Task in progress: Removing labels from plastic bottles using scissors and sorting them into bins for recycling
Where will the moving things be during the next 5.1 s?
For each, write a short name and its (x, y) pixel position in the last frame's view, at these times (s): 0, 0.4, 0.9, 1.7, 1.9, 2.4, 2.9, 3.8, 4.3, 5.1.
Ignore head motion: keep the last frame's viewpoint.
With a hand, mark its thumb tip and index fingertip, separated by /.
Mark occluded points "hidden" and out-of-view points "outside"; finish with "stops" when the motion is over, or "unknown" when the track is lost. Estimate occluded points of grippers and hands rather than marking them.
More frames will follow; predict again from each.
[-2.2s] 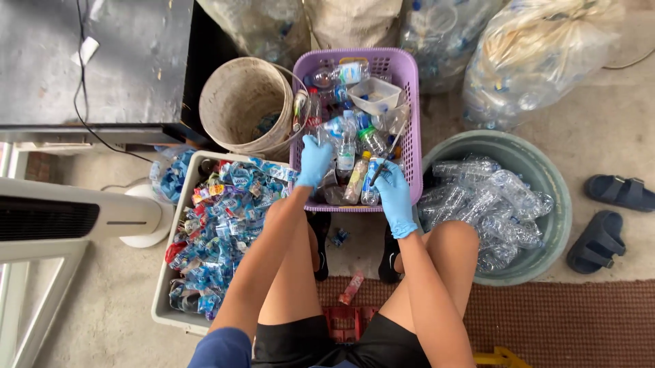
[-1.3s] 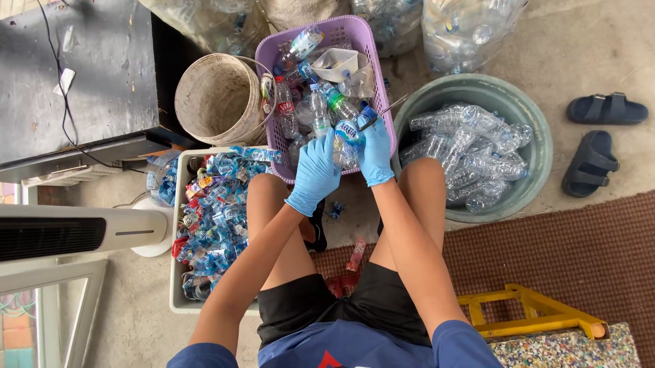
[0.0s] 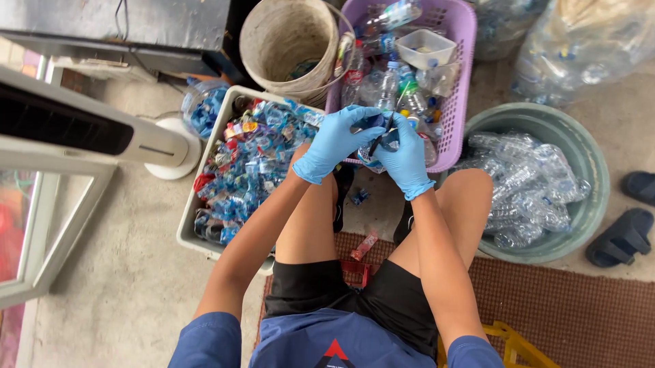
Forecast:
black-handled scissors: (387, 127) (385, 106) (400, 109) (478, 127) (424, 159) (428, 161) (415, 164) (407, 162) stops
clear plastic Aqua bottle: (372, 143) (364, 136) (376, 133) (399, 111) (401, 101) (406, 102) (398, 101) (395, 99) stops
blue Aqua label: (368, 151) (357, 143) (370, 139) (397, 113) (399, 101) (405, 103) (396, 102) (395, 98) stops
left hand: (382, 131)/(379, 111) (243, 103)/(231, 96) (212, 84)/(185, 67) (404, 123)/(402, 112) (402, 105)/(400, 94) (401, 110)/(405, 101) (393, 107)/(395, 99) (393, 103)/(394, 97) (392, 103)/(392, 92) (391, 103)/(387, 92)
right hand: (371, 130)/(381, 116) (356, 131)/(372, 106) (369, 127)/(388, 102) (461, 138)/(456, 125) (417, 175)/(410, 164) (420, 177)/(412, 163) (412, 180)/(405, 169) (397, 177)/(399, 159) stops

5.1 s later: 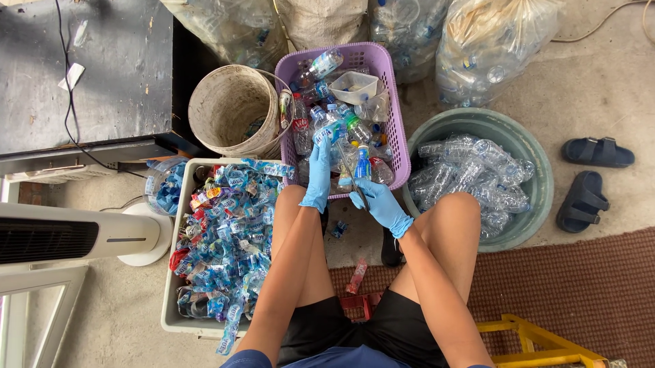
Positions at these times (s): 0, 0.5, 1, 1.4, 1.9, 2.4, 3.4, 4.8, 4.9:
black-handled scissors: (354, 182) (353, 181) (354, 182) (361, 185) (366, 170) (357, 174) (335, 171) (392, 154) (397, 149)
clear plastic Aqua bottle: (330, 136) (329, 136) (327, 136) (329, 136) (339, 147) (335, 151) (312, 149) (361, 159) (362, 159)
blue Aqua label: (329, 133) (328, 132) (326, 132) (328, 132) (338, 147) (334, 148) (308, 143) (359, 157) (362, 156)
left hand: (327, 138)/(323, 129) (325, 138)/(323, 128) (324, 138)/(326, 135) (312, 141)/(317, 134) (326, 142)/(339, 141) (338, 146)/(336, 140) (299, 134)/(302, 131) (372, 171)/(346, 132) (371, 177)/(350, 135)
right hand: (350, 196)/(348, 180) (352, 194)/(346, 180) (354, 192)/(346, 187) (358, 197)/(351, 183) (352, 184)/(363, 165) (358, 188)/(360, 177) (337, 179)/(343, 173) (366, 161)/(378, 154) (368, 156)/(378, 153)

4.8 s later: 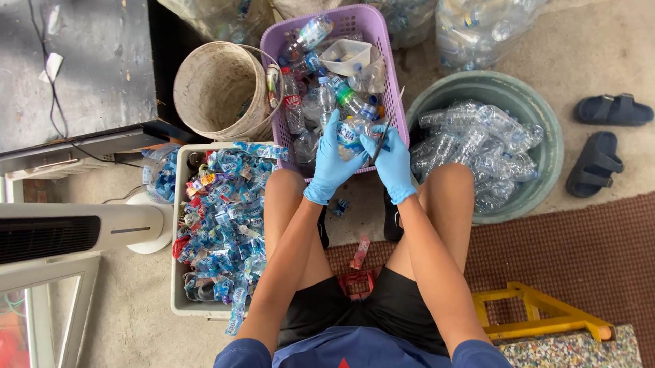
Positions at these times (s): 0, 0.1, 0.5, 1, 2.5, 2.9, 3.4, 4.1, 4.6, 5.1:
black-handled scissors: (387, 129) (392, 123) (391, 118) (392, 117) (353, 169) (355, 164) stops
clear plastic Aqua bottle: (354, 136) (356, 136) (352, 156) (353, 153) (330, 128) (337, 126) stops
blue Aqua label: (352, 134) (355, 133) (352, 136) (352, 135) (328, 117) (335, 120) stops
left hand: (367, 147)/(336, 108) (366, 154)/(340, 111) (362, 155)/(350, 126) (353, 145)/(343, 118) (329, 128)/(310, 106) (338, 134)/(318, 109) (339, 133)/(315, 106) (344, 136)/(318, 107) stops
right hand: (359, 137)/(372, 130) (362, 132)/(372, 128) (368, 123)/(367, 117) (368, 126)/(369, 117) (341, 180)/(343, 185) (342, 178)/(344, 179) (341, 178)/(346, 177) (342, 173)/(351, 183) (346, 178)/(351, 183) (344, 179)/(349, 182)

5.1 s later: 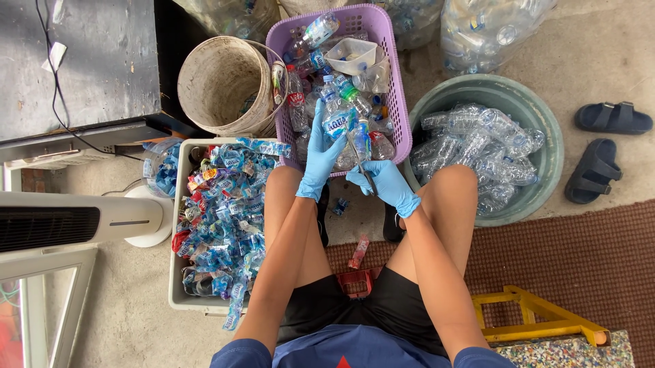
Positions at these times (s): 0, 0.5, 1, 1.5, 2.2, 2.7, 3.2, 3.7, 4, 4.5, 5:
black-handled scissors: (360, 164) (359, 162) (359, 163) (360, 164) (260, 167) (226, 241) hidden hidden hidden hidden hidden
clear plastic Aqua bottle: (341, 128) (339, 127) (345, 134) (340, 132) (206, 211) (211, 321) (173, 284) (196, 299) (197, 319) (200, 333) (208, 320)
blue Aqua label: (340, 123) (338, 124) (345, 131) (339, 128) (190, 201) (200, 316) (171, 280) (183, 289) (185, 274) (218, 246) hidden
left hand: (348, 134)/(323, 102) (349, 136)/(322, 103) (351, 143)/(327, 108) (347, 140)/(324, 105) (200, 210)/(161, 199) (213, 325)/(185, 323) (198, 280)/(161, 275) (205, 293)/(178, 288) (211, 322)/(184, 317) (216, 327)/(194, 333) (225, 315)/(207, 321)
right hand: (347, 177)/(352, 181) (344, 178)/(351, 180) (344, 174)/(351, 181) (341, 175)/(350, 178) (269, 180)/(271, 174) (228, 256)/(236, 227) (166, 297)/(188, 276) (175, 295)/(189, 293) (168, 260)/(180, 261) (210, 243)/(219, 246) (227, 222)/(221, 220)

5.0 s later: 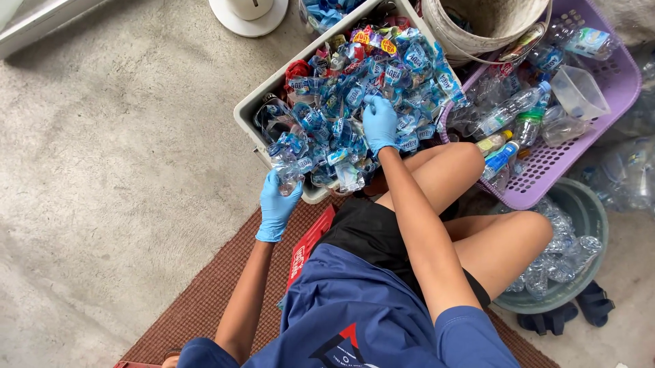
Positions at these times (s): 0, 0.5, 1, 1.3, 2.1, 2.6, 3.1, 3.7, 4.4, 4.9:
black-handled scissors: hidden hidden hidden hidden (350, 120) (361, 105) (360, 110) (356, 105) (341, 107) (418, 120)
clear plastic Aqua bottle: (287, 170) (274, 170) (277, 170) (276, 168) (286, 169) (295, 162) (313, 131) (337, 131) (334, 135) (427, 121)
left hand: (302, 180)/(286, 170) (292, 180)/(276, 169) (293, 178)/(278, 166) (293, 178)/(278, 166) (303, 177)/(288, 166) (308, 177)/(295, 164) (314, 123)/(309, 110) (343, 126)/(332, 107) (347, 138)/(339, 114) (424, 149)/(430, 117)
right hand: (369, 107)/(365, 98) (357, 119)/(354, 105) (355, 123)/(354, 119) (366, 121)/(366, 116) (355, 129)/(357, 124) (358, 107)/(362, 105) (353, 108)/(355, 111) (357, 96)/(351, 104) (372, 96)/(374, 94) (425, 120)/(422, 113)

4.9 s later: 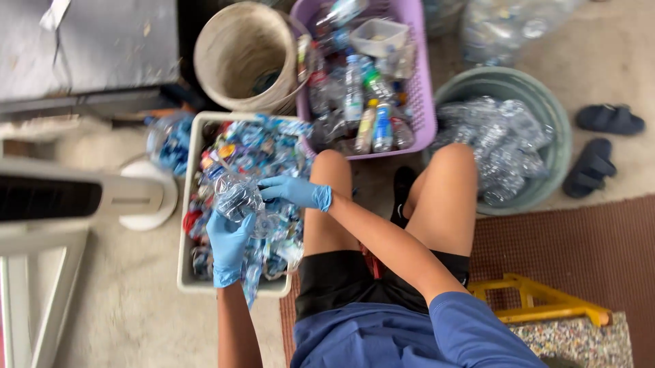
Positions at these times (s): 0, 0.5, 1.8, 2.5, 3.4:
black-handled scissors: (256, 187) (382, 109) hidden (477, 56) (452, 60)
clear plastic Aqua bottle: (237, 197) (401, 123) hidden hidden hidden
left hand: (258, 211)/(237, 192) (412, 143)/(404, 113) (552, 92)/(573, 70) (361, 96)/(355, 94) (337, 61)/(335, 54)
right hand: (260, 183)/(255, 179) (379, 115)/(373, 108) (482, 84)/(470, 83) (497, 72)/(478, 60) (445, 69)/(427, 63)

